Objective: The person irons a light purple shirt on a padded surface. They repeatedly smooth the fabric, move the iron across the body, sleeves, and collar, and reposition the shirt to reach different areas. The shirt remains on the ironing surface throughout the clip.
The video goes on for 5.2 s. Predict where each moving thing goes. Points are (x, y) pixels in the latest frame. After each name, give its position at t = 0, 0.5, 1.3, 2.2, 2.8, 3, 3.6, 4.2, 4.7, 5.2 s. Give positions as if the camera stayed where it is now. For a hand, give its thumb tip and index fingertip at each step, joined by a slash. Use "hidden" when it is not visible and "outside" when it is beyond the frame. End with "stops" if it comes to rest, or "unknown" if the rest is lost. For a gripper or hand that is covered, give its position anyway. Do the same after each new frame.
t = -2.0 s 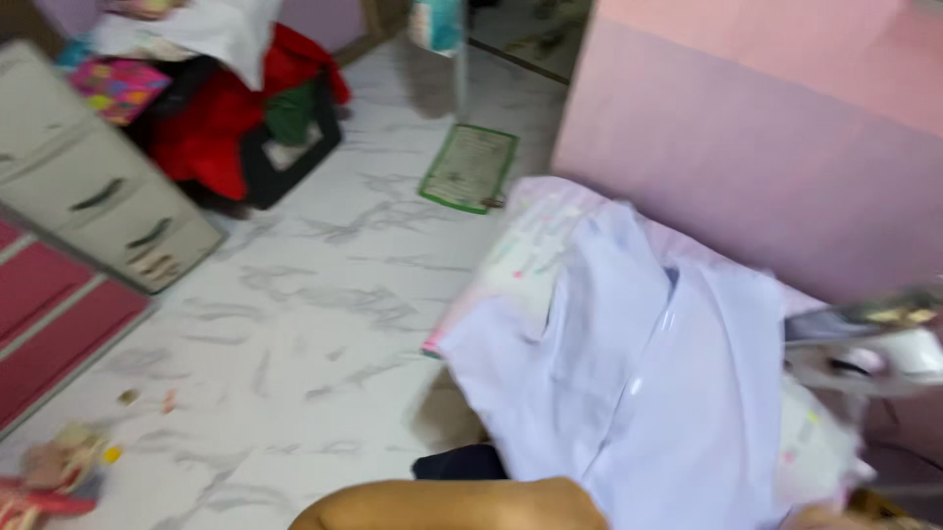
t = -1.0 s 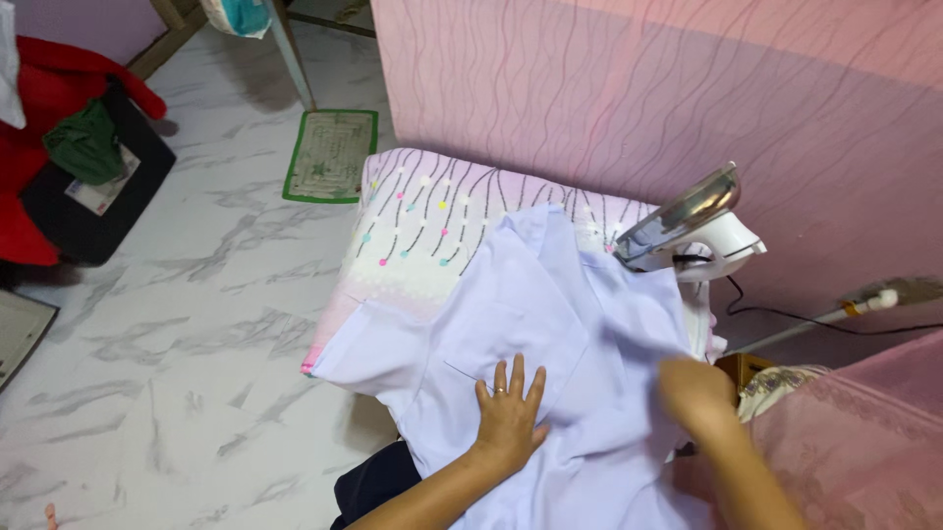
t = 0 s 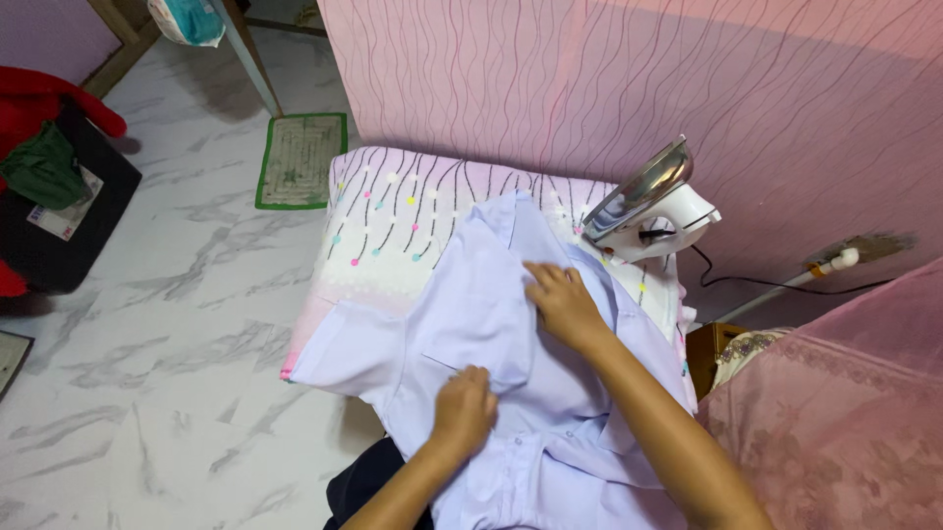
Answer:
light purple shirt: (508, 368) (489, 355) (410, 372) (427, 365) (422, 385) (455, 286) (472, 280) (472, 295) (479, 307) (465, 333)
left hand: (489, 398)/(482, 391) (295, 290)/(303, 258) (219, 285)/(227, 269) (320, 247)/(321, 236) outside (38, 166)/(87, 117) (349, 302)/(307, 259) (338, 380)/(340, 378) (360, 390)/(362, 380) (305, 476)/(298, 478)
right hand: (540, 305)/(529, 290) (560, 242)/(583, 227) (663, 242)/(682, 242) (480, 325)/(470, 296) (863, 315)/(787, 289) (865, 195)/(788, 170) (555, 337)/(574, 287) (581, 430)/(572, 419) (645, 417)/(643, 420) (645, 485)/(637, 489)

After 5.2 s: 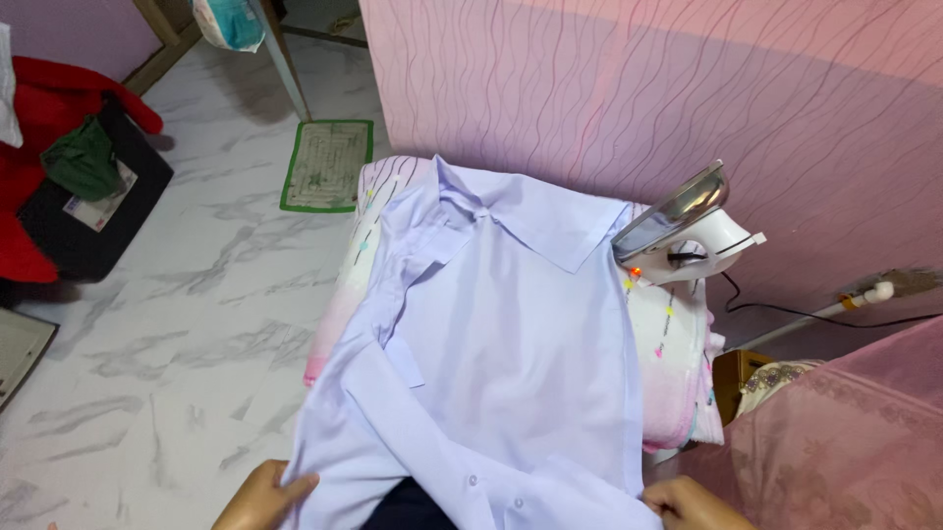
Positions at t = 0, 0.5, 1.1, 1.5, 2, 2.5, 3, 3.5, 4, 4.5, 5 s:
light purple shirt: (486, 346) (497, 337) (492, 316) (477, 308) (478, 308) (478, 314) (489, 317) (464, 334) (490, 315) (460, 297) (472, 298)
white and chrome iron: (687, 231) (687, 231) (801, 247) (918, 282) (899, 300) (747, 327) (672, 339) (547, 310) (714, 327) (809, 322) (777, 329)
left hand: (321, 476)/(313, 478) (397, 282)/(364, 256) (533, 273)/(531, 257) (635, 276)/(620, 242) (593, 236)/(608, 190) (447, 181)/(446, 178) (391, 246)/(354, 231) (368, 277)/(359, 268) (539, 247)/(542, 203) (605, 243)/(606, 242) (619, 221)/(623, 215)
right hand: (662, 517)/(654, 521) (673, 312)/(714, 304) (802, 253)/(839, 236) (908, 303)/outside (893, 326)/(941, 302) (765, 345)/(737, 295) (649, 342)/(635, 295) (505, 317)/(501, 262) (681, 309)/(704, 263) (791, 306)/(829, 281) (744, 309)/(782, 272)

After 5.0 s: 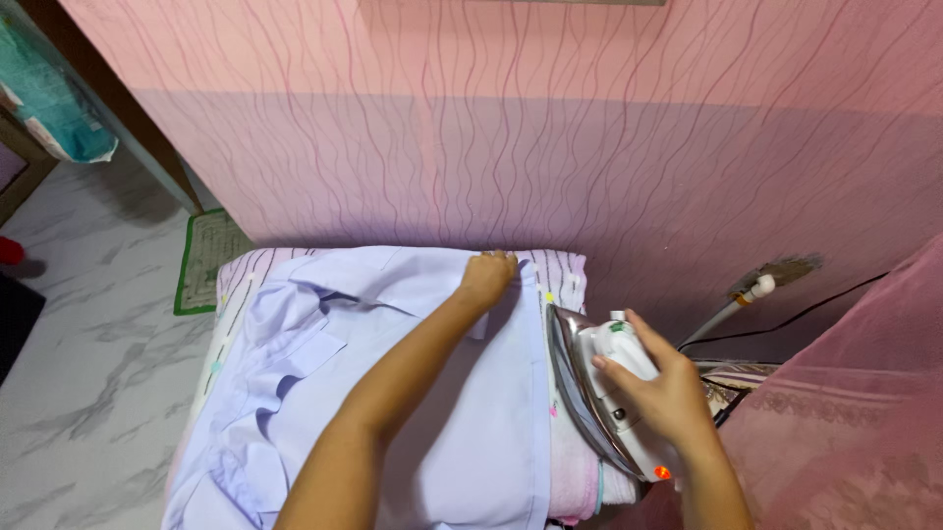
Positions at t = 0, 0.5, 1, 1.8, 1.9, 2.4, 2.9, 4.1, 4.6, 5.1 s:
light purple shirt: (368, 386) (382, 405) (389, 387) (384, 379) (383, 378) (388, 379) (403, 374) (399, 381) (396, 382) (389, 391)
white and chrome iron: (607, 395) (540, 376) (533, 396) (537, 378) (538, 377) (420, 316) (484, 319) (481, 312) (478, 306) (423, 311)
left hand: (503, 269)/(505, 262) (408, 323)/(416, 299) (444, 226)/(449, 193) (359, 273)/(358, 266) (359, 268)/(357, 264) (333, 276)/(324, 258) (270, 322)/(271, 335) (237, 326)/(256, 323) (240, 327)/(252, 321) (240, 328)/(248, 325)
right hand: (598, 361)/(630, 311) (506, 322)/(538, 283) (499, 344)/(529, 305) (508, 320)/(543, 285) (503, 331)/(524, 288) (377, 315)/(373, 271) (447, 302)/(445, 262) (447, 308)/(441, 268) (444, 306)/(440, 267) (380, 309)/(371, 269)

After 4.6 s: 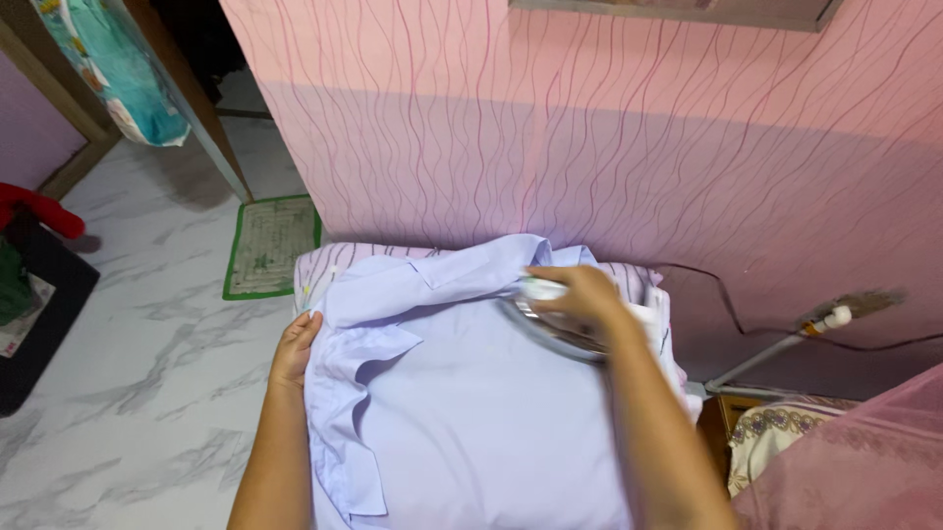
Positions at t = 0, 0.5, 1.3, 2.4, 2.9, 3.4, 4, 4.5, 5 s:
light purple shirt: (464, 386) (459, 394) (443, 411) (461, 423) (434, 427) (450, 424) (446, 448) (448, 445) (453, 432)
white and chrome iron: (572, 317) (514, 317) (492, 358) (560, 379) (374, 371) (616, 394) (479, 405) (437, 412) (624, 392)
left hand: (320, 316)/(330, 312) (321, 318)/(328, 315) (302, 366)/(304, 370) (327, 392)/(324, 356) (269, 394)/(275, 322) (295, 409)/(261, 357) (265, 459)/(275, 463) (261, 457)/(272, 461) (356, 425)/(358, 404)
right hand: (537, 314)/(532, 274) (472, 312)/(464, 270) (465, 361)/(440, 329) (538, 366)/(520, 336) (313, 370)/(314, 335) (594, 375)/(579, 345) (450, 413)/(432, 374) (388, 421)/(378, 380) (603, 373)/(591, 337)

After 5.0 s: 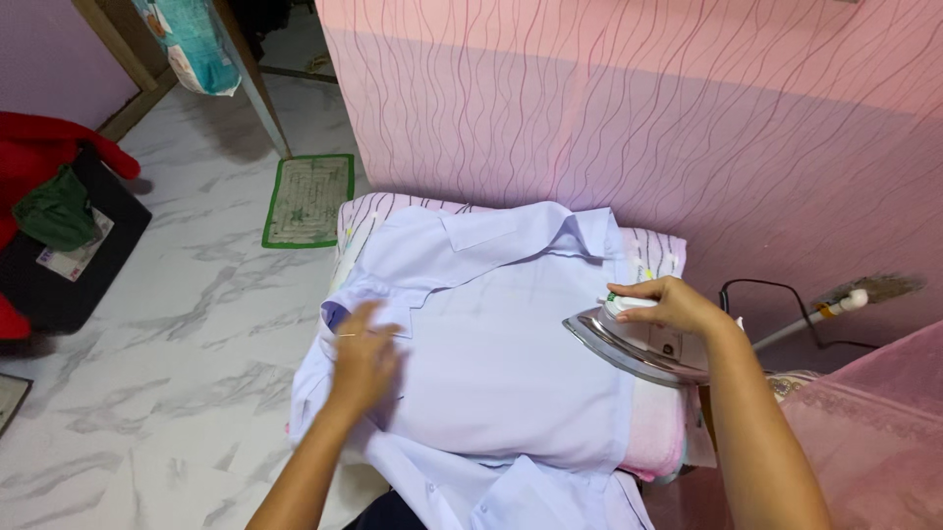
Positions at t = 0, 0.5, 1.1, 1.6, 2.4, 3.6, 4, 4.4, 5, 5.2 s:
light purple shirt: (479, 361) (475, 353) (457, 332) (462, 339) (457, 334) (466, 345) (472, 357) (468, 366) (466, 384) (453, 368)
white and chrome iron: (638, 339) (546, 305) (435, 257) (521, 268) (449, 255) (492, 265) (625, 303) (577, 330) (442, 373) (537, 384)
left hand: (393, 346)/(396, 328) (387, 263)/(395, 229) (363, 253)/(375, 203) (364, 263)/(383, 213) (355, 265)/(373, 208) (375, 293)/(393, 234) (347, 353)/(315, 292) (326, 407)/(293, 385) (292, 419)/(288, 405) (302, 411)/(299, 407)
right hand: (620, 320)/(611, 289) (519, 290)/(521, 261) (390, 251)/(397, 226) (493, 251)/(501, 224) (407, 248)/(412, 222) (449, 245)/(462, 223) (603, 279)/(607, 252) (562, 319)/(547, 291) (389, 368)/(390, 334) (496, 376)/(486, 344)

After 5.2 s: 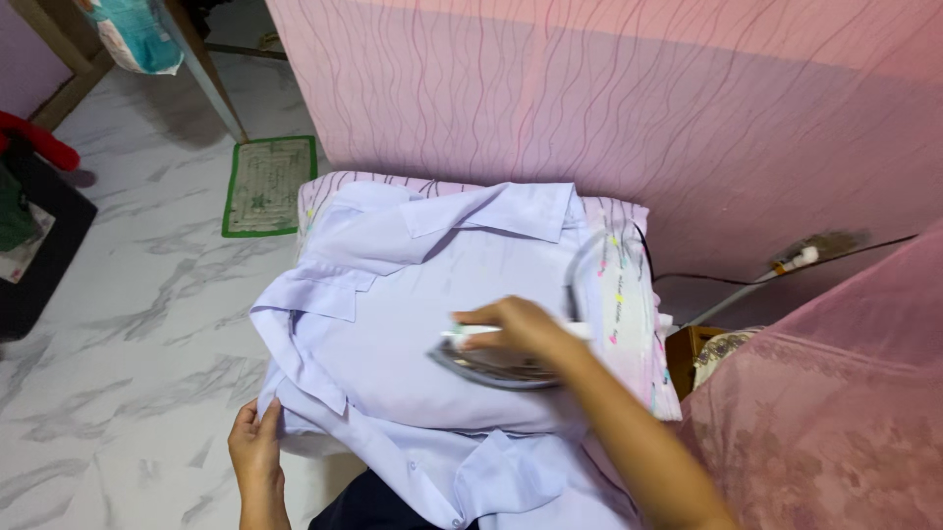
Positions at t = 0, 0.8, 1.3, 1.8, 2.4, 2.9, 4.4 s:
light purple shirt: (427, 346) (343, 384) (384, 357) (390, 349) (389, 391) (194, 406) outside
white and chrome iron: (505, 353) (636, 300) (624, 223) (609, 229) (591, 236) stops
left hand: (275, 401)/(272, 397) (162, 471)/(158, 471) (362, 420)/(349, 394) (516, 437)/(518, 413) outside outside outside
right hand: (468, 350)/(457, 320) (654, 249)/(662, 234) (705, 229)/(673, 223) (680, 243)/(651, 236) (518, 382)/(539, 340) (306, 253)/(303, 247) (19, 131)/(20, 130)

